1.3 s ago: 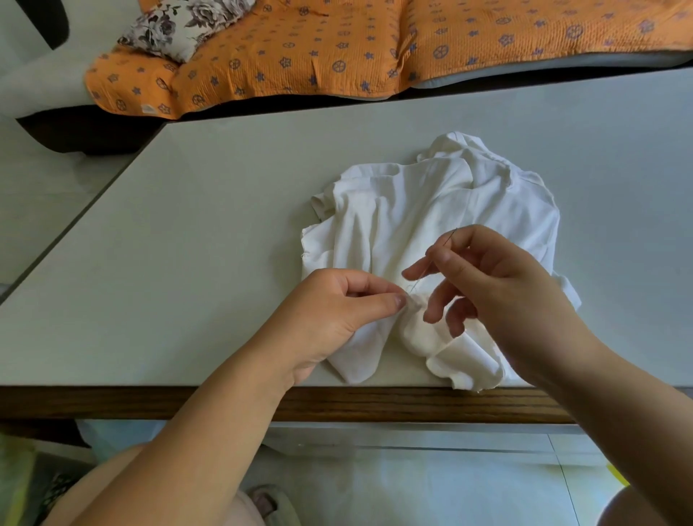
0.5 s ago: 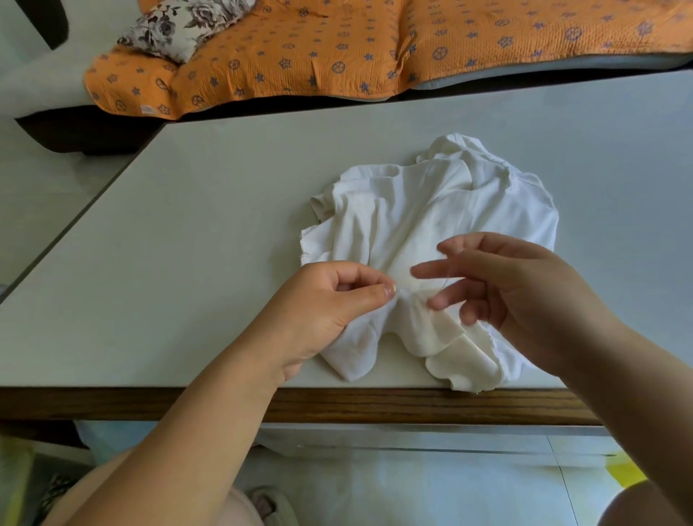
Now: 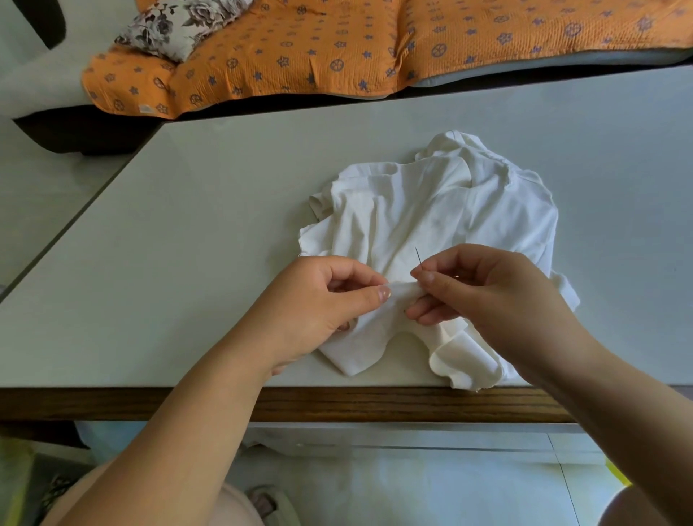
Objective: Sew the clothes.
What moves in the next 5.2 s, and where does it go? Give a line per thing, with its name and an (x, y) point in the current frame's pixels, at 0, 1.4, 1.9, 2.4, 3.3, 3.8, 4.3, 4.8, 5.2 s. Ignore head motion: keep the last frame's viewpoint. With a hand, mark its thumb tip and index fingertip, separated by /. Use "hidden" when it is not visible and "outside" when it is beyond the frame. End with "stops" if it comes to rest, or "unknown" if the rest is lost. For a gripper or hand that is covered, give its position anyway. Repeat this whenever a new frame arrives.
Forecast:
sewing needle with thread: (419, 259) (402, 287) (407, 277) (401, 273) (400, 284) (404, 275) (422, 284) (464, 229) (439, 242)
left hand: (388, 293)/(390, 293) (389, 280)/(400, 285) (410, 292)/(413, 292) (402, 280)/(411, 279) (392, 276)/(400, 273) (409, 287)/(409, 285) (410, 298)/(422, 294) (417, 300)/(422, 296) (411, 298)/(418, 295)
right hand: (421, 273)/(416, 280) (428, 303)/(405, 303) (419, 288)/(417, 298) (412, 285)/(410, 270) (427, 304)/(408, 301) (416, 288)/(415, 294) (426, 269)/(421, 279) (454, 242)/(456, 233) (447, 247)/(441, 251)

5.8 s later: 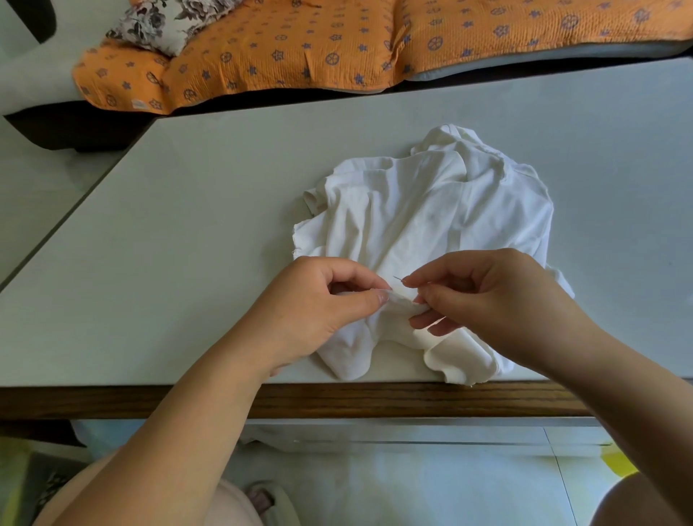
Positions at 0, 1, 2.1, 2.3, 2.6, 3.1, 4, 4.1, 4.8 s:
sewing needle with thread: (401, 280) (399, 302) (394, 295) (396, 289) (407, 272) (472, 211) (392, 286) (393, 286) (400, 270)
left hand: (387, 295)/(394, 292) (386, 293)/(393, 290) (395, 292)/(401, 292) (399, 289)/(402, 289) (397, 292)/(398, 289) (390, 283)/(392, 286) (378, 277)/(386, 282) (380, 278)/(386, 281) (396, 276)/(404, 270)
right hand: (430, 292)/(405, 287) (418, 305)/(405, 307) (408, 296)/(404, 300) (404, 296)/(400, 297) (406, 287)/(396, 289) (467, 222)/(457, 226) (414, 296)/(398, 293) (416, 296)/(398, 293) (419, 279)/(405, 277)

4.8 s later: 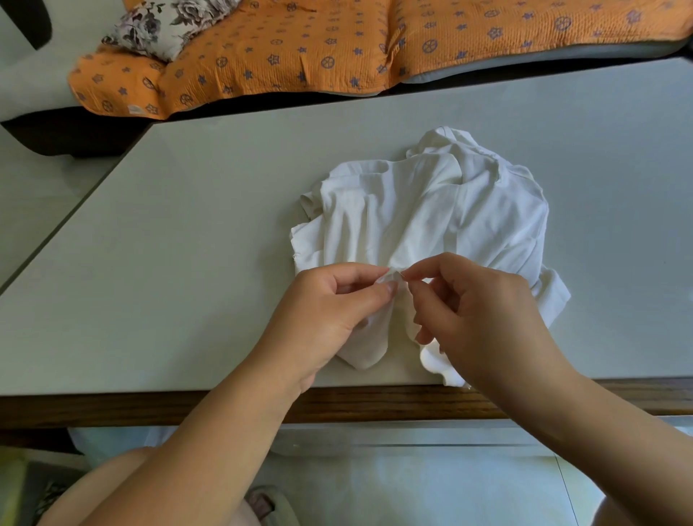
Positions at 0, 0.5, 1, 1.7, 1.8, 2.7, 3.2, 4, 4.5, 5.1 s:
sewing needle with thread: (396, 273) (397, 276) (401, 285) (441, 244) (449, 236) (423, 257) (397, 288) (393, 291) (393, 294) (394, 283)
left hand: (392, 279)/(401, 273) (403, 282)/(419, 301) (401, 292)/(423, 296) (410, 297)/(423, 301) (413, 299)/(423, 305) (392, 290)/(400, 293) (382, 288)/(390, 292) (385, 290)/(395, 291) (388, 289)/(396, 292) (393, 294)/(396, 295)
right hand: (415, 282)/(402, 281) (408, 279)/(406, 259) (404, 284)/(397, 264) (442, 243)/(429, 259) (451, 233)/(434, 250) (435, 260)/(415, 260) (419, 293)/(394, 293) (415, 298)/(394, 301) (410, 299)/(395, 304) (403, 299)/(391, 291)

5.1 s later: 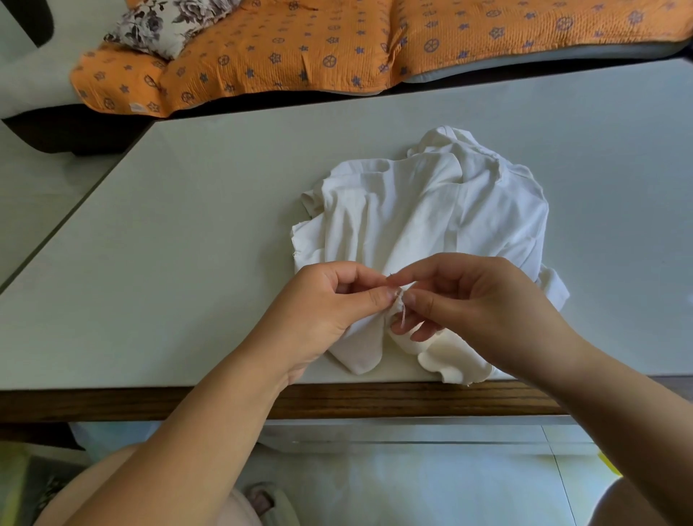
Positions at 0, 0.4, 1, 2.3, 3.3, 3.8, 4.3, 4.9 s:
sewing needle with thread: (394, 280) (438, 238) (425, 247) (386, 282) (393, 270) (436, 236) (448, 223) (417, 251)
left hand: (393, 292)/(396, 292) (389, 286)/(392, 293) (377, 279)/(389, 285) (384, 286)/(381, 279) (395, 290)/(414, 285) (403, 301)/(411, 297) (400, 299)/(407, 295) (390, 295)/(395, 292)
right hand: (403, 296)/(391, 288) (439, 242)/(433, 252) (437, 259)/(418, 260) (410, 296)/(384, 291) (401, 281)/(397, 262) (430, 241)/(426, 254) (445, 231)/(444, 228) (415, 269)/(414, 272)

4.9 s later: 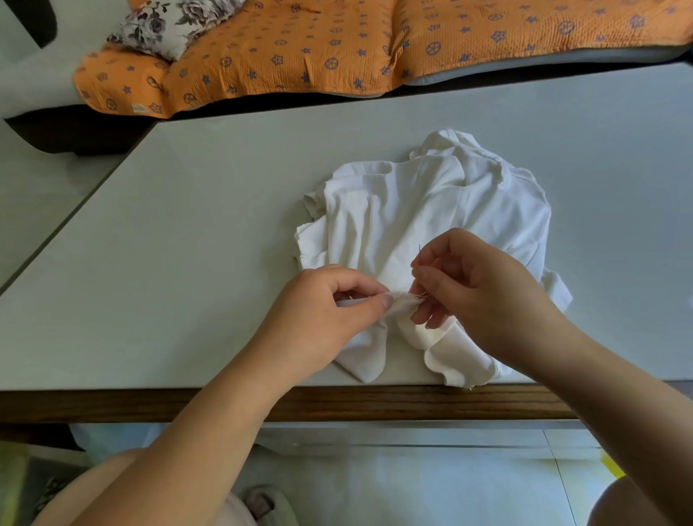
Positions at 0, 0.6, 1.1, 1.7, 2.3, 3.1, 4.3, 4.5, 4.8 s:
sewing needle with thread: (419, 254) (420, 249) (421, 248) (451, 224) (398, 269) (346, 290) (352, 290) (343, 289) (342, 292)
left hand: (392, 297)/(397, 295) (379, 295)/(384, 294) (380, 298)/(391, 290) (370, 292)/(371, 287) (359, 280)/(370, 288) (341, 298)/(351, 301) (331, 292)/(339, 301) stops
right hand: (417, 271)/(416, 275) (422, 264)/(416, 267) (420, 260)/(419, 267) (441, 228)/(434, 240) (392, 278)/(391, 286) (362, 299)/(344, 292) (370, 290)/(360, 287) (362, 299)/(342, 288) (359, 303)/(341, 297)

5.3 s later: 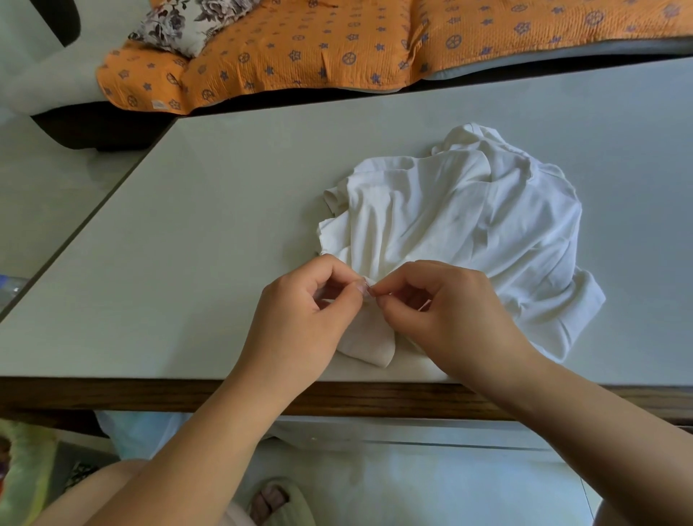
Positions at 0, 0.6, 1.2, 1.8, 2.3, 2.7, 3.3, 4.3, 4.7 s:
white garment: (453, 233) (452, 234) (452, 230) (452, 228) (451, 228) (456, 218) (452, 226) stops
sewing needle with thread: (369, 289) (370, 294) (408, 243) (407, 242) (426, 240) (434, 232) (380, 281) (365, 286) (368, 285)
left hand: (358, 285)/(369, 293) (359, 280)/(370, 287) (362, 279)/(376, 306) (389, 298)/(402, 292) (384, 267)/(392, 266) (414, 246)/(423, 287) (370, 272)/(386, 281) (350, 275)/(356, 292) (354, 275)/(362, 291)
right hand: (384, 299)/(369, 297) (375, 299)/(372, 304) (401, 250)/(397, 255) (405, 257)/(396, 262) (426, 243)/(423, 243) (435, 246)/(422, 250) (389, 266)/(371, 255) (382, 292)/(371, 293) (388, 291)/(374, 292)

